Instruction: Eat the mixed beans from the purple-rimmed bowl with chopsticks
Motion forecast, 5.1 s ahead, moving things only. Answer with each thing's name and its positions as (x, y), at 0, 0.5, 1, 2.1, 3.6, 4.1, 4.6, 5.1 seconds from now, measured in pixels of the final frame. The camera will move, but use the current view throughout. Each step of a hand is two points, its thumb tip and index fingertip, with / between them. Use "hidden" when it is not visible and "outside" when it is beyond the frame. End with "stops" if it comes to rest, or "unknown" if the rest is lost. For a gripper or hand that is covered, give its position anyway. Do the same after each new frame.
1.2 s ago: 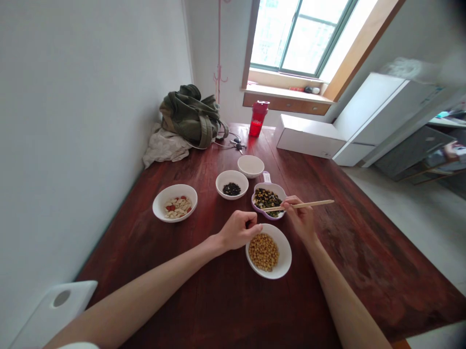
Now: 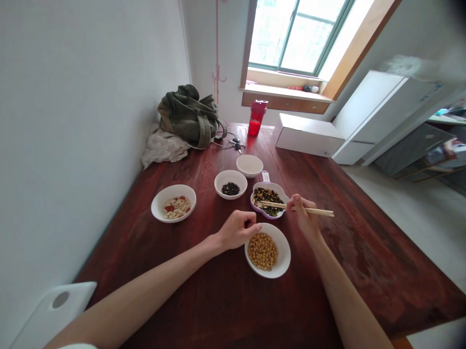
right hand: (295, 195)/(287, 211) (289, 197)/(285, 211) (286, 198)/(282, 209) (296, 196)/(291, 208) (302, 197)/(293, 212) (298, 196)/(293, 212) (296, 199)/(288, 210) (288, 201)/(284, 211)

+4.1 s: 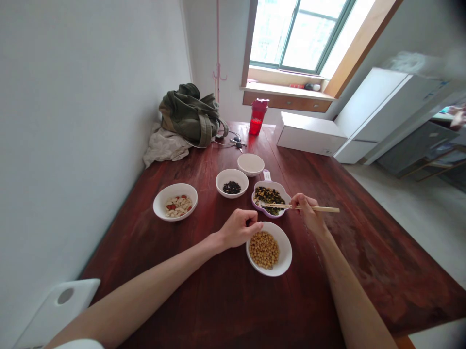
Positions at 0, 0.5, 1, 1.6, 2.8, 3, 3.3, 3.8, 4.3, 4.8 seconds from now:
pair of wooden chopsticks: (300, 207) (296, 207) (293, 208) (294, 209) (292, 199) (294, 197) (309, 193) (303, 197) (305, 197) (298, 197)
right hand: (299, 194)/(294, 210) (298, 197)/(289, 208) (289, 199)/(285, 210) (288, 199)/(286, 211) (286, 202)/(287, 201) (291, 197)/(287, 196) (307, 190)/(299, 193) (302, 194)/(296, 196) (300, 198)/(296, 200) (292, 196)/(288, 198)

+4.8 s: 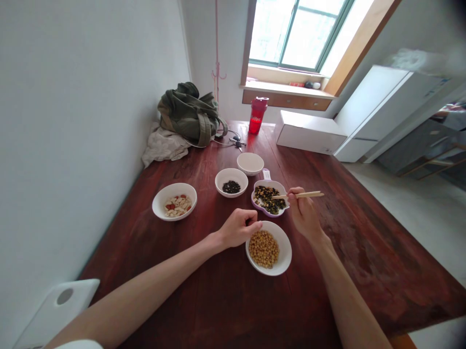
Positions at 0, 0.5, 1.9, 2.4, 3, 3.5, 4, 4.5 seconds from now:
right hand: (292, 195)/(288, 197) (292, 195)/(286, 199) (292, 193)/(287, 198) (292, 193)/(287, 198) (293, 194)/(288, 198) (291, 194)/(286, 199) (310, 191)/(304, 198) (302, 189)/(296, 193)

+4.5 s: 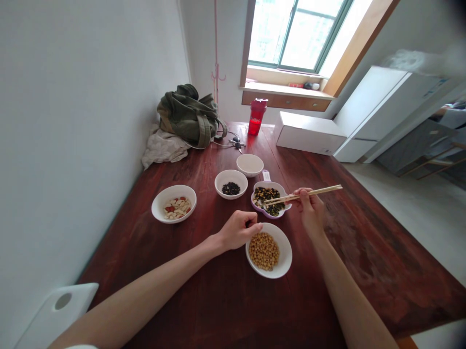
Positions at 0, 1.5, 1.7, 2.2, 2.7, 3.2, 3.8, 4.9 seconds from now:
pair of wooden chopsticks: (302, 195) (292, 199) (292, 198) (291, 198) (292, 198) (291, 199) (292, 198) (301, 195)
left hand: (262, 226)/(248, 231) (262, 226)/(248, 231) (262, 226)/(248, 231) (261, 226)/(248, 231) (262, 226)/(248, 231) (262, 226)/(248, 231) (262, 226)/(249, 231) (262, 224)/(260, 204)
right hand: (302, 190)/(296, 194) (285, 196)/(281, 199) (286, 196)/(281, 198) (286, 196)/(282, 198) (286, 196)/(282, 198) (286, 196)/(282, 199) (288, 195)/(284, 198) (304, 189)/(300, 194)

